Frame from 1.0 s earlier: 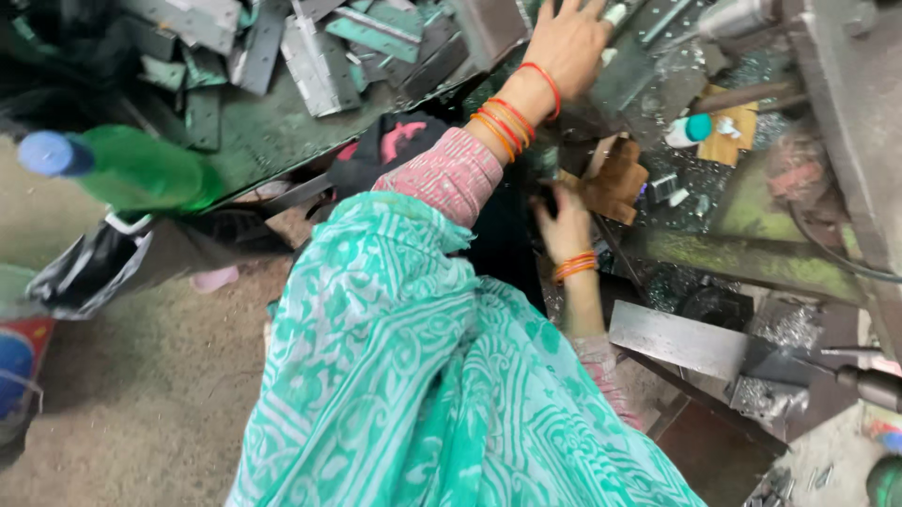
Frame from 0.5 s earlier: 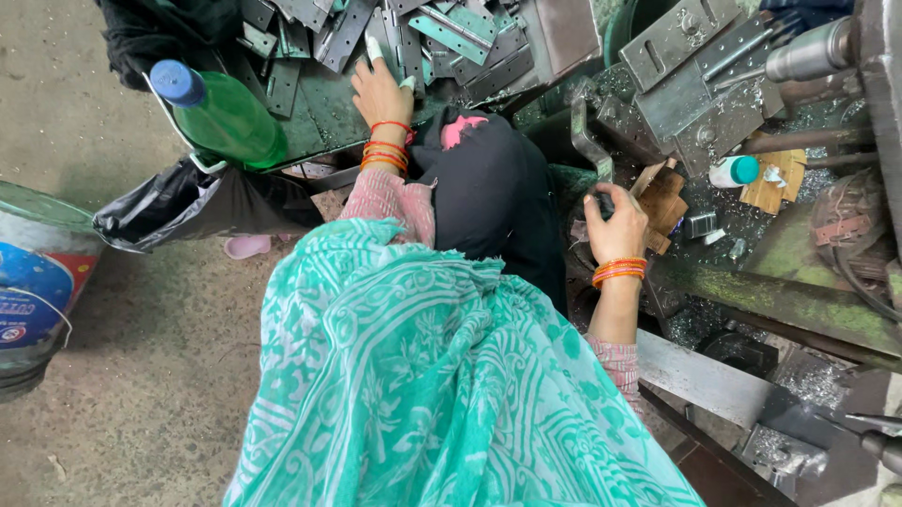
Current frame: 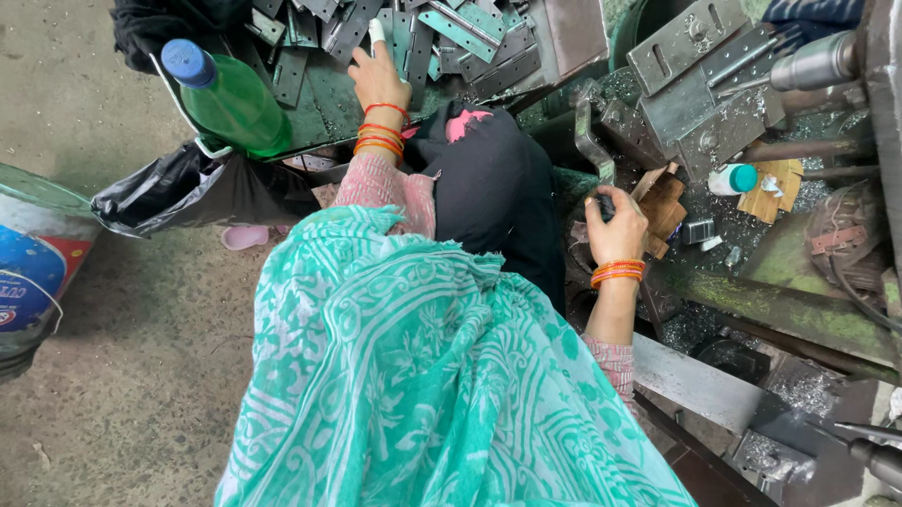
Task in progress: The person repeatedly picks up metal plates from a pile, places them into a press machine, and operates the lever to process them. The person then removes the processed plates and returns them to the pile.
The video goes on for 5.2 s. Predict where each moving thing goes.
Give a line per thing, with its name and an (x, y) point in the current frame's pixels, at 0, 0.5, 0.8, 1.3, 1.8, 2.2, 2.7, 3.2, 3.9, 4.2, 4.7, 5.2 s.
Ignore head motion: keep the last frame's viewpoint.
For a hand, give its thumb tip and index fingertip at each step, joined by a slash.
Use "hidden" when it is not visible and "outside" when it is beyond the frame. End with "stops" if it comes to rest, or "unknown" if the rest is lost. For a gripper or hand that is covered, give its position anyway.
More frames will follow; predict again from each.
steel hinge plate with holes: (404, 51) (371, 48) outside (675, 113) (687, 112) (700, 106) (697, 100) (703, 97) (703, 100) (707, 99) (700, 96) (724, 86)
bent metal lever with black grip: (598, 158) (603, 157) (609, 160) (626, 182) (612, 179) (578, 198) (583, 195) (599, 182) (589, 191) (571, 202) (586, 188) (584, 195)
left hand: (396, 84)/(377, 42) (358, 74)/(337, 38) (380, 19)/outside (652, 103)/(683, 63) (645, 148)/(647, 120) (653, 138)/(655, 118) (665, 122)/(663, 112) (661, 126)/(659, 115) (670, 115)/(678, 105) (671, 113)/(674, 104) (678, 108)/(682, 93) (693, 98)/(701, 83)
right hand: (591, 199)/(602, 189) (589, 198)/(602, 187) (590, 201)/(601, 191) (593, 206)/(611, 193) (586, 206)/(606, 189) (543, 224)/(561, 216) (563, 215)/(574, 209) (586, 207)/(590, 203) (571, 212)/(580, 209) (541, 220)/(547, 215) (569, 210)/(572, 205) (558, 213)/(561, 209)

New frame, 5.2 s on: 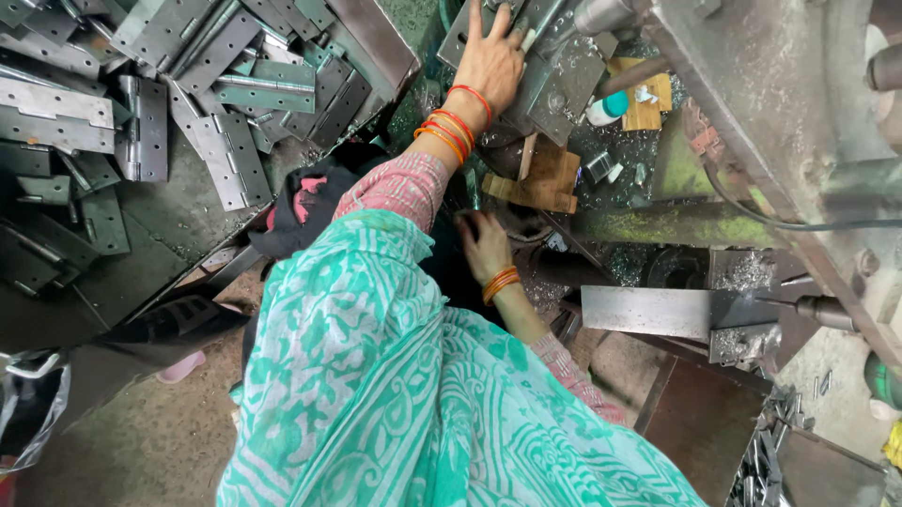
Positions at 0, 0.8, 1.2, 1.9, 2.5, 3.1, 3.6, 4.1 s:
steel hinge plate with holes: (538, 31) (505, 57) (509, 72) (516, 94) (519, 60) (515, 56) (520, 45) (526, 40)
bent metal lever with black grip: (472, 190) (469, 169) (472, 170) (483, 181) (477, 175) (471, 179) (475, 166) (476, 172)
left hand: (518, 55)/(518, 37) (483, 104)/(489, 73) (491, 116)/(494, 95) (495, 77)/(493, 36) (494, 104)/(505, 73) (491, 103)/(495, 80) (497, 85)/(503, 60) (502, 81)/(499, 63)
right hand: (459, 217)/(461, 211) (459, 195)/(472, 187) (466, 195)/(467, 186) (536, 140)/(544, 126) (473, 221)/(479, 197) (467, 223)/(469, 202) (478, 209)/(479, 192) (478, 211)/(479, 195)

